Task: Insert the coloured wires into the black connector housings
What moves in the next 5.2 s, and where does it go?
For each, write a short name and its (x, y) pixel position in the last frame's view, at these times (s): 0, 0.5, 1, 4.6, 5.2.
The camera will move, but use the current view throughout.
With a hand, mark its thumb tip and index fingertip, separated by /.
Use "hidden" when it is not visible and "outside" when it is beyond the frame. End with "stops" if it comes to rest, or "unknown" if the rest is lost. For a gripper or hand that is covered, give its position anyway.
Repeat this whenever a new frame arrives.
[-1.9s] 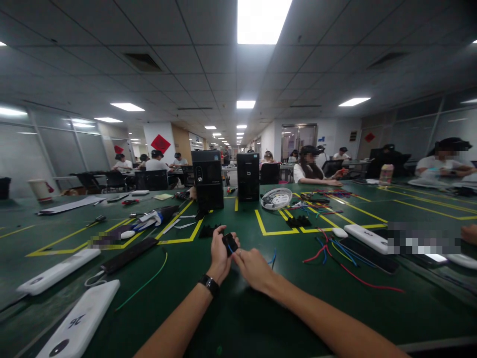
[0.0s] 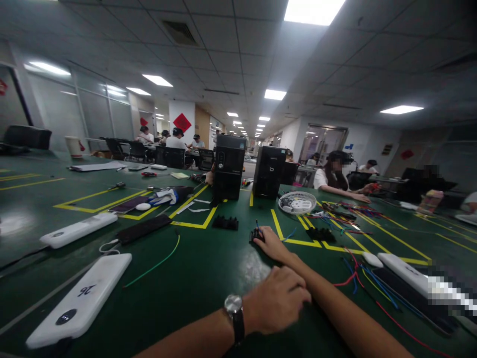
black connector housing: (256, 235) (244, 222) (245, 221) (245, 228) (245, 228)
blue wire: (289, 235) (271, 225) (271, 224) (158, 275) (158, 275)
black connector housing: (315, 234) (315, 234) (315, 234) hidden (274, 255)
left hand: (300, 302)/(310, 298) (310, 317)/(316, 308) (310, 318)/(316, 306) (288, 279)/(294, 277) (268, 255)/(267, 255)
right hand: (257, 240)/(258, 238) (247, 228)/(246, 226) (245, 228)/(247, 227) unknown

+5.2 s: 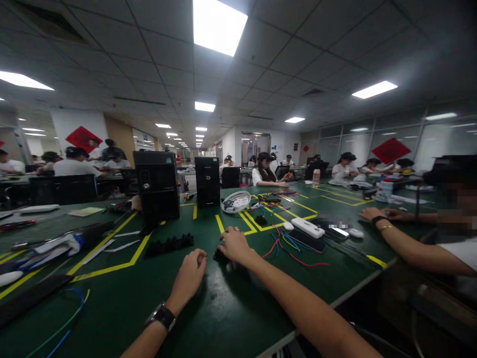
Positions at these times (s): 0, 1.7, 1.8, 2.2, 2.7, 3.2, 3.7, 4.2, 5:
black connector housing: (221, 256) (204, 259) (205, 258) (197, 248) (191, 242) (193, 248) (191, 247) (195, 248) (196, 247)
red wire: (274, 245) hidden (274, 257) (237, 293) (241, 306) (230, 288) (248, 254) (242, 256) (243, 255)
left hand: (207, 257)/(208, 258) (213, 263)/(208, 250) (212, 260)/(205, 244) (201, 251)/(199, 234) (195, 245)/(193, 230) (195, 245)/(188, 233) (194, 246)/(186, 232) (199, 248)/(195, 234) (201, 251)/(198, 235)

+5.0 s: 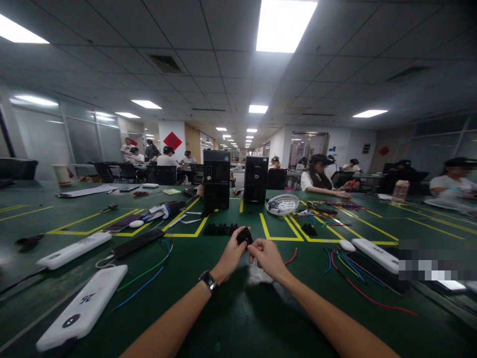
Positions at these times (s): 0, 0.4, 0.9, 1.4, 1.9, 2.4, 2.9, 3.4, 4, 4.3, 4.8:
black connector housing: (244, 238) (245, 240) (239, 236) (238, 239) (235, 239) (234, 244) (232, 244) (228, 243) (242, 253) (258, 243) (248, 229)
red wire: (289, 260) (289, 262) (289, 263) (290, 265) (285, 265) (281, 268) (278, 271) (283, 270) (276, 249) (288, 245) (278, 231)
left hand: (249, 242)/(247, 227) (249, 243)/(248, 230) (243, 234)/(245, 225) (243, 237)/(249, 229) (234, 227)/(237, 223) (233, 234)/(236, 231) (232, 233)/(232, 228) (227, 233)/(226, 227) (242, 236)/(241, 238) (249, 248)/(250, 241) (270, 279)/(278, 273)
right hand: (249, 246)/(250, 253) (247, 248)/(250, 256) (247, 248)/(248, 261) (246, 250)/(247, 263) (243, 252)/(242, 265) (242, 254)/(239, 262) (239, 257)/(236, 264) (247, 249)/(243, 257) (242, 265)/(246, 253) (257, 247)/(260, 245) (249, 232)/(250, 230)

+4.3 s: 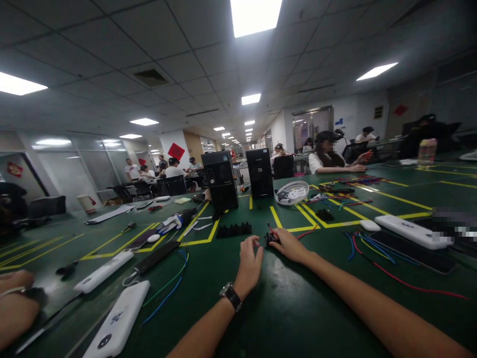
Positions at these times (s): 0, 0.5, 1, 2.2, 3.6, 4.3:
black connector housing: (271, 239) (260, 226) (257, 226) stops
red wire: (303, 236) (287, 222) (284, 221) stops
left hand: (261, 247)/(260, 239) (287, 276)/(294, 268) (287, 276)/(294, 265) (289, 278)/(297, 263) (292, 281)/(297, 263) unknown
right hand: (270, 243)/(273, 240) (261, 229)/(262, 226) stops

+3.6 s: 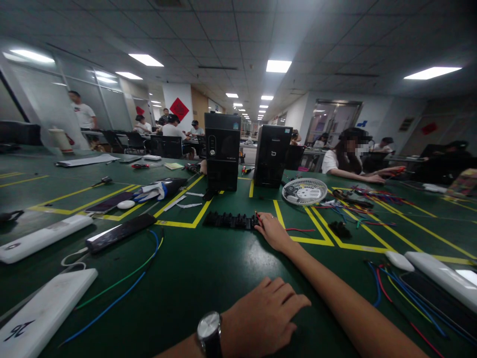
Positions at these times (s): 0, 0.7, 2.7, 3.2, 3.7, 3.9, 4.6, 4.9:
red wire: (296, 230) (296, 230) (90, 319) stops
black connector housing: (340, 230) (340, 230) (340, 230) (336, 227) (277, 237) (254, 240) (256, 250) (255, 252)
red wire: (406, 318) (406, 318) (406, 318) (406, 318) (406, 318) (406, 318) (384, 271) outside
right hand: (256, 227)/(259, 227) (256, 228)/(258, 227) (141, 227)/(147, 229) (308, 234)/(310, 225) unknown

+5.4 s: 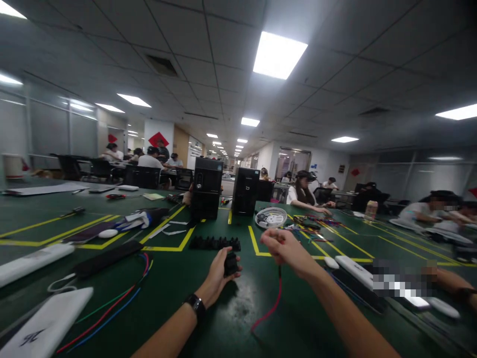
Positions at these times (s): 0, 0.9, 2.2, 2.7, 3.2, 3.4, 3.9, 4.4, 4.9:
black connector housing: (230, 265) (221, 252) (218, 252) (217, 251) (223, 255) (227, 258) (228, 256) (225, 251) (224, 250)
red wire: (277, 299) (252, 332) (228, 278) (260, 299) (234, 257) (235, 258) (276, 281) stops
left hand: (227, 248)/(231, 248) (217, 240)/(220, 238) (217, 237)/(219, 235) (215, 237)/(218, 235) (220, 238)/(225, 234) (223, 239)/(228, 236) (230, 245)/(230, 240) (230, 250)/(227, 237) (228, 250)/(225, 238)
right hand: (264, 237)/(265, 241) (228, 260)/(226, 266) (226, 258)/(225, 274) (262, 231)/(254, 234) (234, 257)/(229, 257) (235, 254)/(230, 256) (235, 256)/(233, 258) (232, 259)/(230, 258) (231, 262)/(227, 261)

